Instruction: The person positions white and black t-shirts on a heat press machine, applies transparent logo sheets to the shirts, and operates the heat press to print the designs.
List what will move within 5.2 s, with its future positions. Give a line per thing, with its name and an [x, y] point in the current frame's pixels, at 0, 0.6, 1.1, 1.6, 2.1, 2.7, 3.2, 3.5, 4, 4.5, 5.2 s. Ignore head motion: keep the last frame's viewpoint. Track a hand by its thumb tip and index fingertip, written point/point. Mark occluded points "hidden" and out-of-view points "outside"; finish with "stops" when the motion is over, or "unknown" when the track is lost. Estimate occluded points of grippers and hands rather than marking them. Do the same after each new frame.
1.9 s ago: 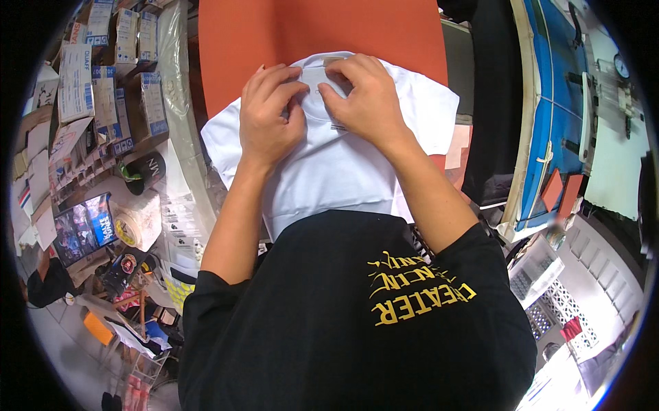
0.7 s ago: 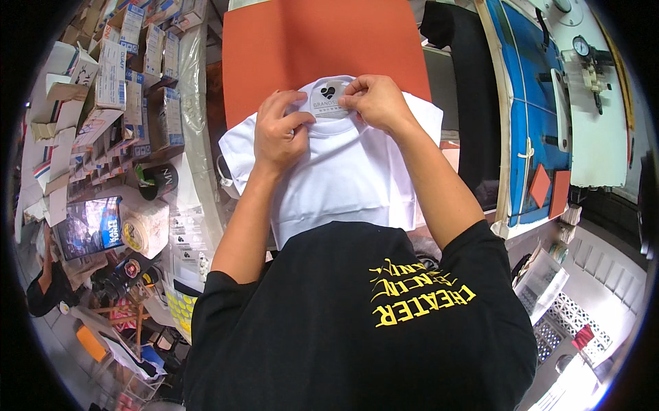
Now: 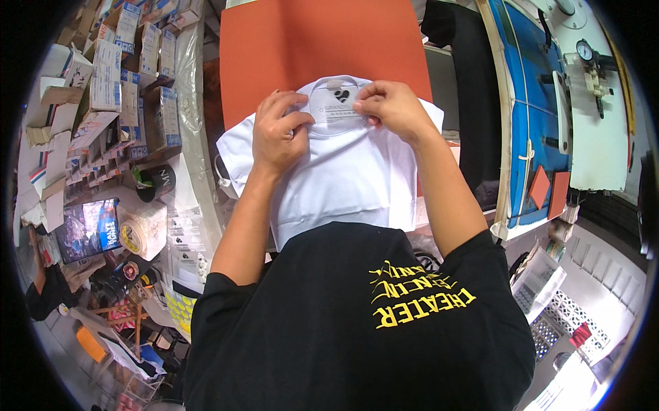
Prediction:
transparent logo sheet: [342, 104] [329, 98] stops
left hand: [300, 124]/[307, 121] [309, 103]/[309, 94] [310, 107]/[310, 100] [312, 106]/[311, 99] [312, 107]/[313, 98] [312, 109]/[313, 102] [312, 111]/[312, 104] [312, 111]/[313, 103] [308, 105]/[308, 99] [308, 107]/[307, 106] [309, 117]/[314, 109]
right hand: [354, 105]/[357, 104] [347, 98]/[345, 93] [343, 105]/[341, 91] [347, 101]/[344, 87] [341, 104]/[340, 94] [341, 105]/[340, 96] [344, 106]/[340, 96] [343, 105]/[340, 96] [341, 100]/[341, 86] [344, 107]/[349, 90] [344, 106]/[350, 91]

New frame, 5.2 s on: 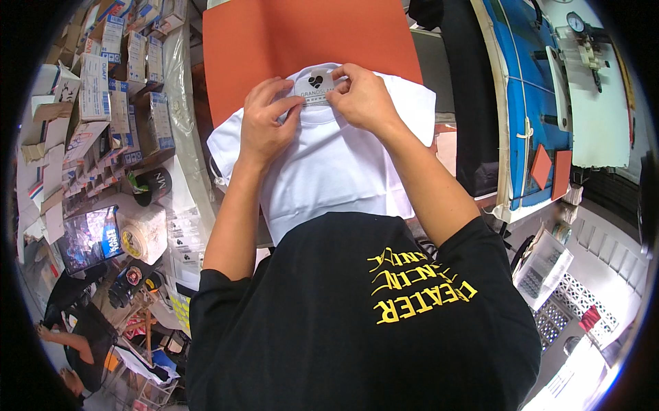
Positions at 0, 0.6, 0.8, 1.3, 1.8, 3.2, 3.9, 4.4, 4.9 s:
transparent logo sheet: [316, 88] [316, 88] [316, 88] [317, 89] [316, 91] [312, 93] [367, 133] stops
left hand: [296, 109]/[300, 100] [297, 110]/[302, 102] [297, 110]/[302, 102] [297, 111]/[301, 103] [298, 111]/[299, 104] [298, 113]/[292, 95] [280, 99]/[280, 93] [279, 107]/[273, 96] [279, 107]/[272, 95]
right hand: [331, 95]/[336, 79] [331, 95]/[335, 80] [331, 95]/[335, 80] [338, 94]/[344, 78] [330, 116]/[332, 103] [330, 110]/[333, 103] [375, 141]/[375, 129] [373, 142]/[370, 130] [372, 142]/[369, 128]

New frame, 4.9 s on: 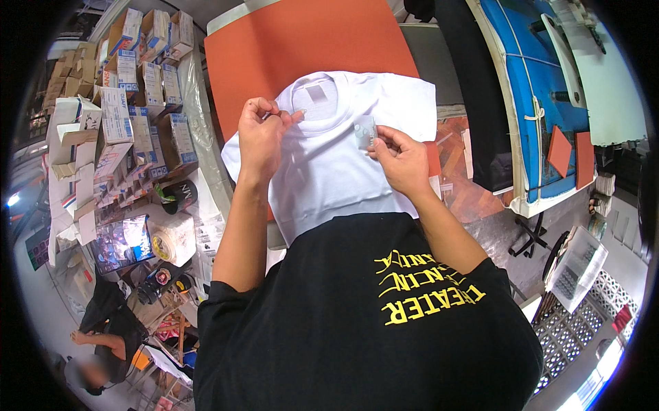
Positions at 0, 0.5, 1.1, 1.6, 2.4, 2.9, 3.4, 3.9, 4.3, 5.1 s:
transparent logo sheet: [366, 133] [363, 126] [326, 124] [356, 106] [351, 103] [351, 103] [350, 103] [350, 103] [326, 100] [317, 99]
left hand: [280, 118]/[271, 108] [276, 116]/[274, 108] [311, 124]/[312, 125] [300, 115]/[294, 118] [301, 115]/[288, 120] [299, 115]/[287, 120] [300, 113]/[288, 117] [296, 111]/[287, 117] [291, 110]/[284, 112] [297, 129]/[307, 115]
right hand: [375, 142]/[373, 129] [372, 137]/[370, 124] [342, 120]/[346, 105] [370, 106]/[375, 98] [365, 106]/[368, 99] [365, 106]/[369, 98] [364, 106]/[369, 98] [365, 107]/[370, 98] [340, 102]/[348, 94] [330, 101]/[341, 96]

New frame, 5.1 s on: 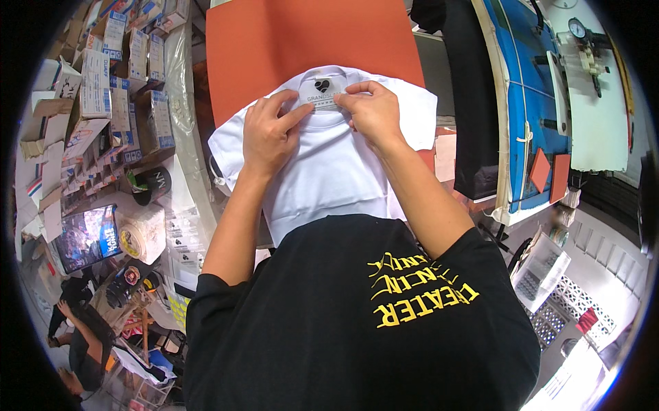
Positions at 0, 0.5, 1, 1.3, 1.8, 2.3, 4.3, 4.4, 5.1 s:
left hand: [296, 122]/[310, 108] [295, 120]/[311, 107] [294, 120]/[310, 106] [297, 120]/[311, 106] [296, 121]/[310, 106] [296, 121]/[308, 106] [286, 107]/[292, 101] [286, 107]/[292, 101] [294, 106]/[293, 100]
right hand: [336, 97]/[346, 94] [335, 97]/[346, 94] [335, 97]/[346, 93] [335, 120]/[340, 108] [338, 123]/[333, 108] [338, 123]/[333, 109] [331, 88]/[328, 73] stops

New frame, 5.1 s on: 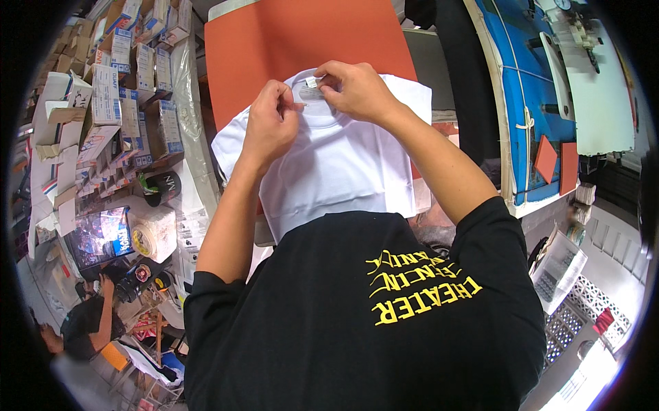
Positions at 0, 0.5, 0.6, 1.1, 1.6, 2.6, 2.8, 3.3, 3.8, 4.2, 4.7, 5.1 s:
left hand: [288, 108]/[287, 102] [282, 111]/[285, 99] [283, 114]/[291, 97] [284, 122]/[300, 101] [298, 120]/[294, 114] [303, 118]/[302, 105] stops
right hand: [324, 88]/[320, 75] [325, 93]/[320, 81] [326, 98]/[320, 88] [325, 108]/[321, 98] [328, 121]/[335, 112] [331, 118]/[328, 105] unknown

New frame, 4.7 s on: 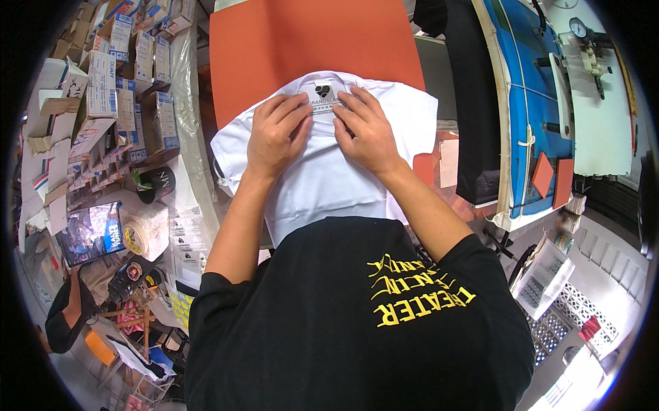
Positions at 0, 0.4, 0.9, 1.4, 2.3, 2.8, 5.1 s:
blue and white heat press head: [557, 101] [557, 101] [557, 101] [557, 101] [554, 98] [552, 99] [328, 104]
left hand: [307, 120]/[309, 109] [307, 120]/[309, 109] [301, 121]/[309, 109] [241, 115]/[241, 111] [237, 148]/[233, 147] [239, 142]/[236, 140] [458, 182]/[456, 179]
right hand: [338, 122]/[336, 108] [338, 122]/[336, 108] [337, 121]/[336, 108] [405, 112]/[410, 110] [577, 165]/[578, 173] [569, 156]/[574, 169] [561, 155]/[558, 147]

